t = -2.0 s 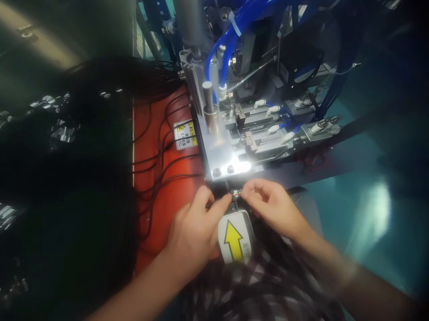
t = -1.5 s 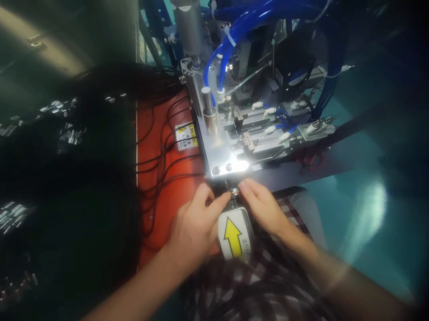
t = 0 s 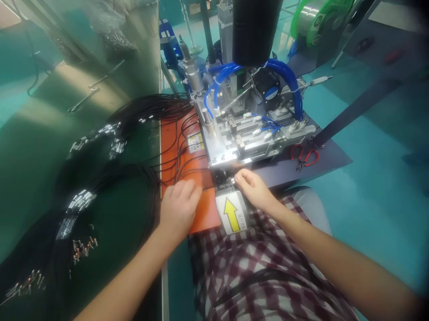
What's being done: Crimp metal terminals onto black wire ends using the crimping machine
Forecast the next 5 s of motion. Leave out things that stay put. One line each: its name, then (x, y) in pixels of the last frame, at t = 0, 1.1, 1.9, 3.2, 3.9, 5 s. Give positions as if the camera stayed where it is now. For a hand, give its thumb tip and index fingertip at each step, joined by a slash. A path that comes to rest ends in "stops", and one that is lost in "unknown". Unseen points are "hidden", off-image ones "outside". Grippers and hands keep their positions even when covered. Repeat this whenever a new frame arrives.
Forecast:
left hand: (192, 193)/(200, 192) (196, 203)/(204, 187) (198, 208)/(197, 191) (196, 210)/(195, 193) (187, 212)/(190, 195) (183, 192)/(194, 181)
right hand: (235, 176)/(241, 185) (235, 174)/(242, 186) (238, 174)/(242, 186) (237, 175)/(241, 186) (275, 224)/(280, 237) (219, 301)/(219, 307)

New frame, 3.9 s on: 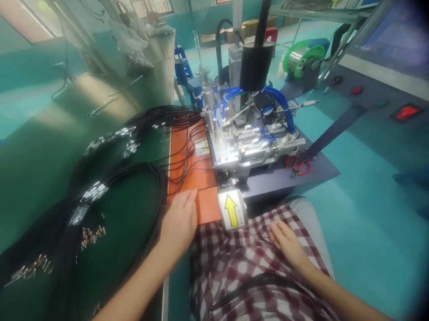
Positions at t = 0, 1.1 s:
left hand: (191, 205)/(195, 192) (189, 188)/(199, 180)
right hand: (270, 222)/(275, 237) (216, 289)/(216, 296)

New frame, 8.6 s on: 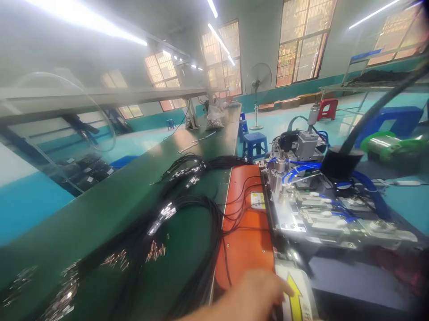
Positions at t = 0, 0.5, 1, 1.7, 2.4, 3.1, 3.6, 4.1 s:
black cable with stripped wire ends: (229, 278) hidden hidden (324, 313) (295, 282) (303, 283) (311, 280) (291, 278)
looped bundle of black cables: (213, 212) (215, 214) (217, 214) (225, 213) stops
left hand: (287, 317)/(286, 292) (221, 207)/(217, 205) (223, 197)/(217, 192) (328, 308)/outside (300, 287)/(292, 291) (308, 287)/(303, 296) (321, 283)/(314, 282) (295, 263)/(296, 272)

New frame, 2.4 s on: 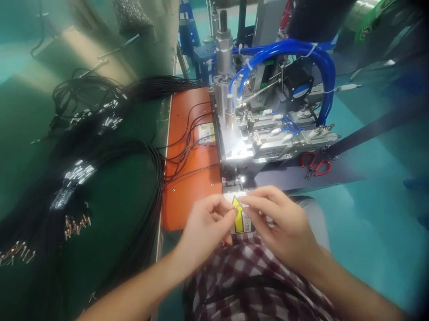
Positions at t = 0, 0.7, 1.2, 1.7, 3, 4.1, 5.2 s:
black cable with stripped wire ends: (235, 210) (242, 210) (249, 204) (231, 208) (242, 207) (248, 212) (252, 214)
left hand: (240, 212)/(232, 217) (246, 212)/(241, 221) (258, 205)/(253, 204) (237, 193)/(237, 201) (247, 210)/(242, 212) (242, 219)/(251, 219) (252, 219)/(251, 221)
right hand: (252, 209)/(240, 203) (249, 207)/(252, 214) (251, 207)/(259, 217) (242, 201)/(250, 213) (255, 201)/(249, 200) (257, 204)/(260, 211) (259, 203)/(260, 214)

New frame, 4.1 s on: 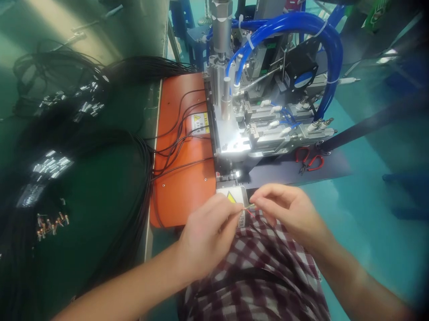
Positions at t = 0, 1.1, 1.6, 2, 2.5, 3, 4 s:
black cable with stripped wire ends: (243, 210) (247, 213) (249, 215) (249, 217) (246, 215) (226, 188) (226, 190)
left hand: (236, 217)/(246, 217) (247, 217)/(246, 220) (248, 218)/(246, 220) (249, 220)/(250, 222) (250, 218)/(244, 224) (228, 189)/(222, 198) (230, 190)/(222, 196)
right hand: (252, 201)/(255, 208) (255, 201)/(255, 212) (258, 205)/(259, 213) (253, 204)/(257, 216) (250, 202)/(253, 213) (240, 183)/(236, 187) (233, 186)/(235, 194)

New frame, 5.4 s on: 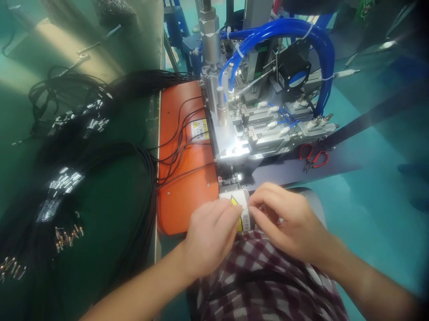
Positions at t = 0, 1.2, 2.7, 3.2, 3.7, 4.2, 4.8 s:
black cable with stripped wire ends: (241, 209) (241, 217) (241, 193) (228, 209) outside outside outside
left hand: (234, 217)/(242, 221) (251, 223)/(249, 227) (246, 197)/(239, 201) (236, 236)/(229, 243) outside outside outside
right hand: (256, 208)/(253, 215) (261, 213)/(255, 219) (248, 195)/(249, 203) (232, 197)/(227, 202) (131, 251)/(133, 232) (151, 237)/(148, 217) (154, 231)/(155, 216)

